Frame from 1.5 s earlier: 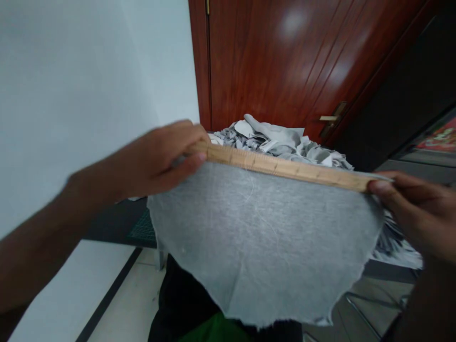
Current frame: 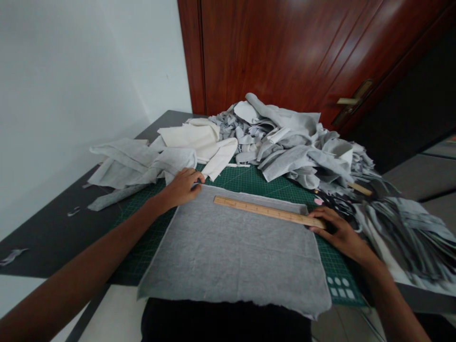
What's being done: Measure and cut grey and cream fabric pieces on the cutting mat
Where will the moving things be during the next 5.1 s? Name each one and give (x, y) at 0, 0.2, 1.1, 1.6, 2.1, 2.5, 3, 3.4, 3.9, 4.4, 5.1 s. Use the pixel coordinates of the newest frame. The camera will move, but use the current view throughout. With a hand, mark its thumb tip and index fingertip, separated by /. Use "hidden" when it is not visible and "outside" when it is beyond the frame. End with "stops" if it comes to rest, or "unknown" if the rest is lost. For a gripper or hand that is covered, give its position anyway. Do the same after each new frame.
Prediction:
grey rectangular fabric piece: (239, 249) (236, 247) (248, 246) (245, 241) stops
wooden ruler: (269, 212) (267, 214) (267, 218) (314, 130) (383, 145) (269, 163) (272, 148) (250, 197) (252, 204) (249, 204) (245, 206)
left hand: (198, 186)/(202, 184) (197, 185)/(200, 184) (226, 218)/(233, 209) (224, 219)/(241, 208) (229, 227)/(249, 221) (224, 215)/(240, 212) (215, 189)/(221, 185) (215, 191)/(219, 180) (224, 202)/(231, 200) (220, 205)/(230, 202) (221, 206)/(222, 202)
right hand: (311, 226)/(307, 218) (310, 226)/(307, 219) (309, 229)/(305, 224) (335, 168)/(330, 170) (379, 170)/(361, 169) (305, 188)/(301, 197) (312, 186)/(299, 196) (288, 208)/(281, 206) (281, 214)/(277, 206) (283, 213)/(280, 206) (285, 213)/(283, 207)

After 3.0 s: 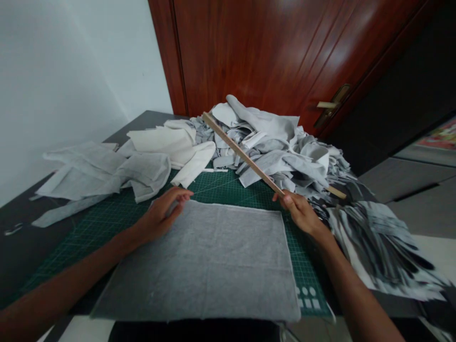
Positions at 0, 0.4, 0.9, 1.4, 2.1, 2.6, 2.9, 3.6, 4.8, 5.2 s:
wooden ruler: (244, 157) (221, 209) (226, 216) (223, 219) (218, 221) (219, 216) (219, 216) (215, 215) (218, 213) (220, 215)
left hand: (183, 202)/(190, 197) (181, 205)/(188, 192) (195, 214)/(204, 211) (191, 218)/(201, 214) (191, 219)/(194, 214) (188, 212)/(198, 204) (184, 214)/(195, 207) (175, 210)/(181, 206) (184, 222)/(195, 211) (201, 241)/(219, 227)
right hand: (283, 197)/(273, 205) (260, 219)/(256, 216) (256, 224)/(253, 216) (258, 223)/(255, 216) (259, 223)/(258, 217) (261, 222)/(259, 216) (262, 221)/(259, 215) (261, 223)/(258, 216) (264, 219)/(260, 210) (293, 206)/(292, 207)

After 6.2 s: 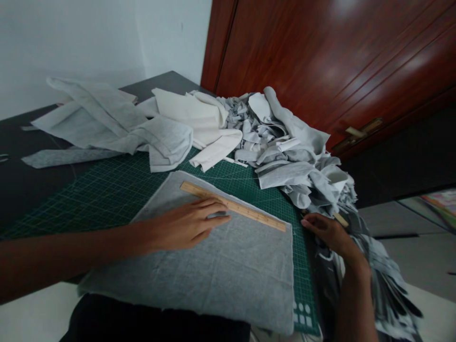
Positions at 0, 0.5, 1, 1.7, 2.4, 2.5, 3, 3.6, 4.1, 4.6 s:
pink tailor's chalk: hidden (224, 192) (213, 192) (242, 203) (251, 207) (248, 206) (227, 200) (204, 188) (193, 183) (187, 181)
left hand: (210, 225)/(229, 222) (215, 231)/(229, 219) (216, 234)/(229, 220) stops
right hand: (302, 222)/(303, 222) (222, 191)/(222, 196) (211, 191)/(210, 194) (240, 203)/(238, 206) (249, 207)/(249, 212) (246, 207)/(246, 210) (226, 199)/(225, 203) (203, 190)/(202, 192) (191, 184)/(189, 186) (187, 181)/(185, 184)

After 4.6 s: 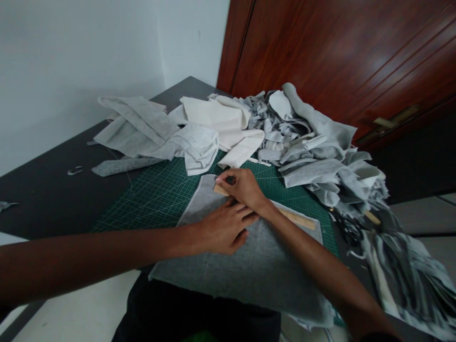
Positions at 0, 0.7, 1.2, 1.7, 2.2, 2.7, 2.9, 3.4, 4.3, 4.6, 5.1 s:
wooden ruler: (284, 213) (265, 205) (261, 202) (254, 195) (250, 191) stops
pink tailor's chalk: (217, 181) (241, 168) (233, 175) (233, 179) (232, 180) (230, 181) (232, 179) (200, 178) (203, 180) (213, 184) (233, 190)
left hand: (249, 231)/(260, 216) (233, 203)/(244, 199) (215, 196)/(227, 194) (206, 189)/(214, 188) (197, 186)/(205, 188) (207, 199)/(216, 194) (218, 215)/(226, 201) (220, 230)/(225, 204) stops
right hand: (218, 181)/(216, 183) (240, 166)/(239, 170) (234, 175)/(233, 178) (234, 177)/(233, 180) (232, 177)/(231, 180) (231, 180)/(229, 183) (232, 178)/(230, 180) (201, 177)/(199, 179) (202, 180)/(203, 183) (212, 184)/(211, 186) (231, 190)/(231, 194)

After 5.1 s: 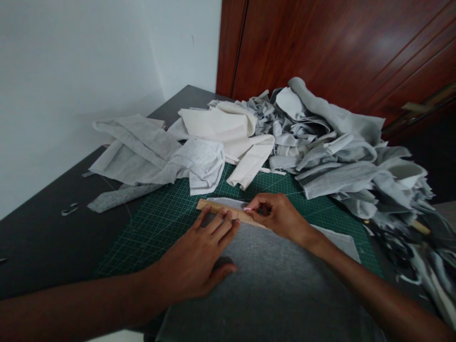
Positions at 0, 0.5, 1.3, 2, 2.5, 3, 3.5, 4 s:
grey rectangular fabric piece: (274, 280) (274, 280) (274, 280) (275, 276) (249, 267) (237, 277) (221, 251) (219, 258)
wooden ruler: (256, 220) (256, 220) (273, 237) (325, 208) stops
pink tailor's chalk: (247, 209) (278, 217) (302, 191) stops
black tailor's scissors: (390, 244) (390, 244) (390, 244) (390, 244) (390, 244) (387, 236) (427, 255) (406, 265)
left hand: (238, 268)/(241, 226) (239, 264)/(241, 225) (229, 227)/(226, 226) (226, 208)/(230, 196) (205, 185)/(212, 182) (219, 176)/(233, 181) (304, 215)/(306, 215) (311, 215)/(306, 216)
right hand: (246, 211)/(247, 216) (277, 217)/(278, 221) (312, 249)/(305, 246) (419, 263)/(411, 245) (388, 244)/(377, 230) (385, 244)/(370, 230) (438, 275)/(425, 266) (453, 303)/(415, 281)

